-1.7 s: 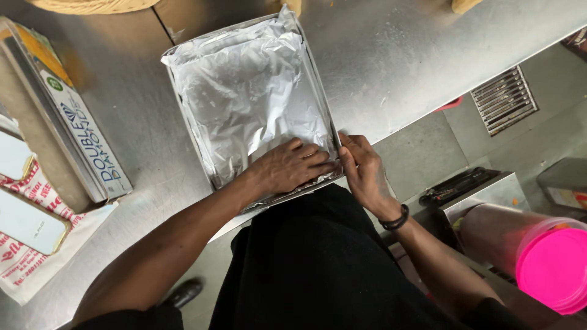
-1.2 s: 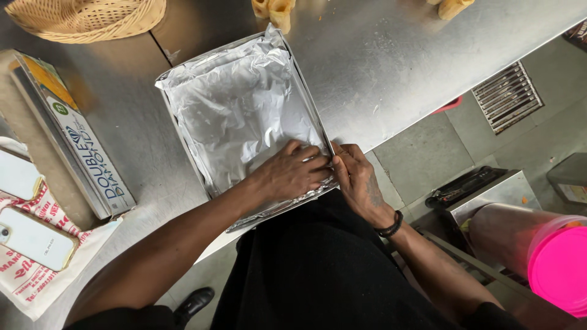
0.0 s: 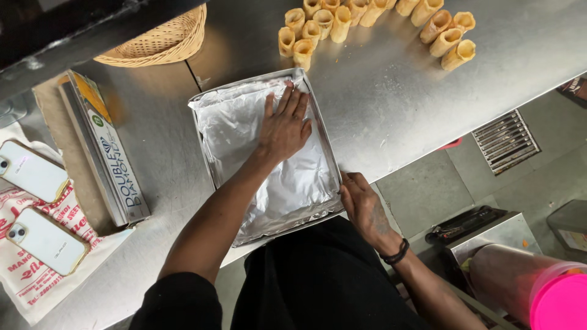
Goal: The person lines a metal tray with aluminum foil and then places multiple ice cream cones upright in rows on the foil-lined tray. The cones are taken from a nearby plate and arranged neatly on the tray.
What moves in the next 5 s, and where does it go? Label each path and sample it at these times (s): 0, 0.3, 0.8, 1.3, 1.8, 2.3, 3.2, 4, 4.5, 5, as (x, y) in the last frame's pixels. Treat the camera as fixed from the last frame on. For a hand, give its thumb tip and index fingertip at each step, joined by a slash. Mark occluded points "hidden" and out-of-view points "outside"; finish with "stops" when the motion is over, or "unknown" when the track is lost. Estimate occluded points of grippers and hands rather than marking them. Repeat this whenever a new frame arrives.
foil-lined rectangular tray: (266, 156) (268, 155) (273, 156) (281, 154) (283, 152) (284, 154) (285, 156) (284, 155) (276, 157) (277, 159)
left hand: (310, 122)/(304, 93) (310, 123)/(303, 95) (297, 116)/(297, 92) (305, 116)/(303, 91) (308, 114)/(306, 87) (308, 114)/(306, 86) (308, 118)/(303, 106) (308, 117)/(301, 103) (299, 108)/(302, 81) (279, 102)/(287, 79)
right hand: (341, 185)/(338, 170) (341, 187)/(337, 170) (308, 124)/(319, 78) (308, 94)/(296, 57) (307, 81)/(302, 61) (300, 74)/(296, 61) (269, 81)/(270, 75) (256, 80)/(254, 66) (330, 146)/(325, 123) (329, 134)/(318, 112)

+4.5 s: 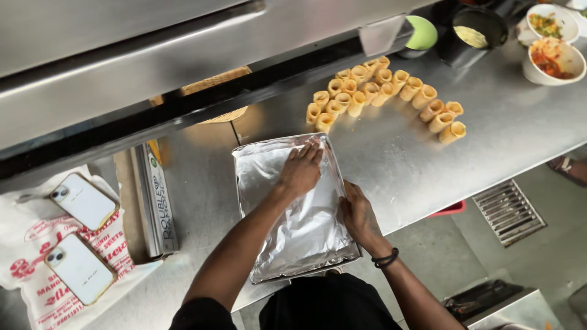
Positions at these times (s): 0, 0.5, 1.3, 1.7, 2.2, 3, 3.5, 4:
foil-lined rectangular tray: (294, 207) (295, 209) (310, 207) (311, 207) (306, 206) (312, 211) (308, 211) (300, 209)
left hand: (318, 166)/(321, 144) (301, 160)/(309, 141) (237, 200)/(236, 187) (238, 201)/(235, 189) (235, 204)/(233, 190) (241, 194)/(241, 181) (239, 188)/(240, 178) (231, 192)/(231, 181)
right hand: (344, 200)/(341, 179) (344, 189)/(335, 170) (260, 220)/(259, 186) (251, 224)/(246, 193) (296, 188)/(310, 159) (282, 248)/(270, 215) (307, 222)/(296, 196) (376, 219)/(375, 200)

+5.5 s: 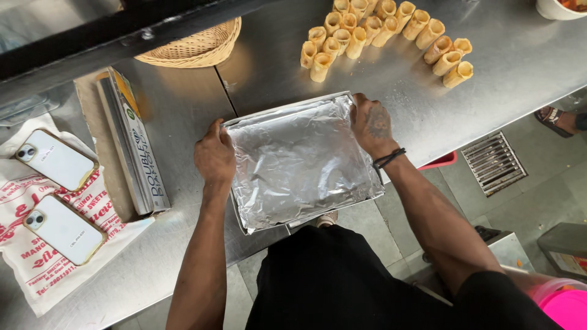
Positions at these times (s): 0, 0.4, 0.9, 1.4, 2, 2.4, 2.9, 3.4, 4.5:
foil-lined rectangular tray: (302, 162) (304, 163) (306, 166) (305, 164) (299, 164) (301, 168) (303, 167) (302, 171) (303, 175)
left hand: (227, 129)/(221, 120) (230, 125)/(227, 117) (241, 124)/(238, 120) (243, 129)/(239, 114) (226, 144)/(213, 127) (229, 186)/(228, 182) (234, 191)/(231, 194) (326, 106)/(326, 92) (335, 104)/(328, 100)
right hand: (349, 107)/(354, 98) (346, 98)/(346, 95) (335, 102)/(338, 100) (337, 104)/(336, 98) (360, 118)/(373, 94) (394, 148)/(389, 145) (375, 141)/(378, 128) (354, 106)/(353, 100) (348, 109)/(348, 99)

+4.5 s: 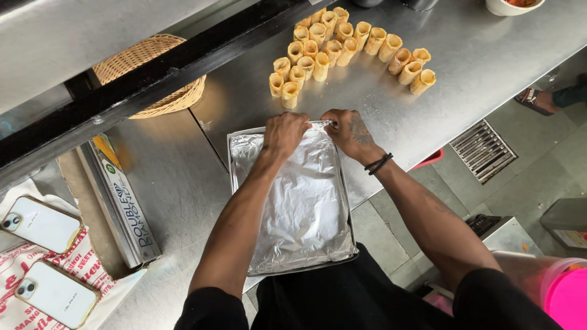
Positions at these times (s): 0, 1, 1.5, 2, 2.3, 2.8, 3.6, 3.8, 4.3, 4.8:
foil-lined rectangular tray: (292, 197) (303, 196) (301, 193) (300, 187) (298, 186) (300, 185) (309, 182) (290, 188) (282, 185) (284, 184)
left hand: (312, 125)/(305, 121) (302, 121)/(294, 119) (302, 120)/(294, 118) (285, 116)/(277, 116) (283, 116)/(275, 117) (282, 115)/(274, 115) (242, 171)/(235, 157) (221, 196)/(214, 181) (214, 201)/(205, 187) (212, 181)/(197, 169)
right hand: (324, 128)/(323, 119) (313, 113)/(320, 115) (313, 117)/(319, 112) (352, 180)/(357, 155) (359, 172)/(364, 171) (347, 167)/(358, 159) (376, 171)/(378, 152) (357, 158)/(356, 139) (333, 131)/(335, 131) (330, 124)/(334, 113)

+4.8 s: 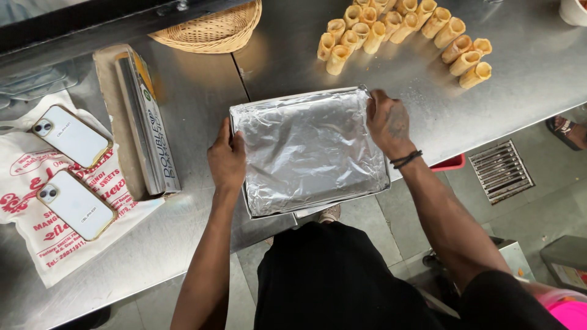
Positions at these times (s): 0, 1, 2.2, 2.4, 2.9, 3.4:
foil-lined rectangular tray: (309, 151) (317, 149) (313, 159) (323, 154) (314, 133) (256, 149)
left hand: (239, 133)/(226, 119) (237, 142)/(238, 127) (245, 154)/(236, 142) (250, 167)/(239, 155) (248, 177)/(238, 165) (222, 174)/(213, 154)
right hand: (368, 101)/(375, 91) (260, 184)/(263, 156) (405, 119)/(396, 107) (418, 110)/(414, 103) (369, 111)/(359, 107) (395, 188)/(384, 187)

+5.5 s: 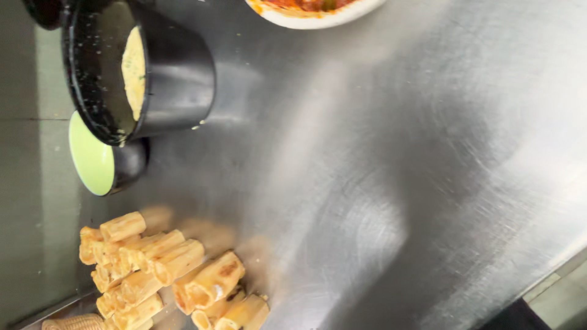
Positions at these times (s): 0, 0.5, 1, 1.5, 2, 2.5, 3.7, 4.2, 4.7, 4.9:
round steel plate of cones: hidden hidden (484, 212) outside outside outside outside stops
right hand: (387, 123)/(387, 109) (403, 135)/(400, 120) (471, 238)/(462, 217) outside outside outside outside outside outside outside

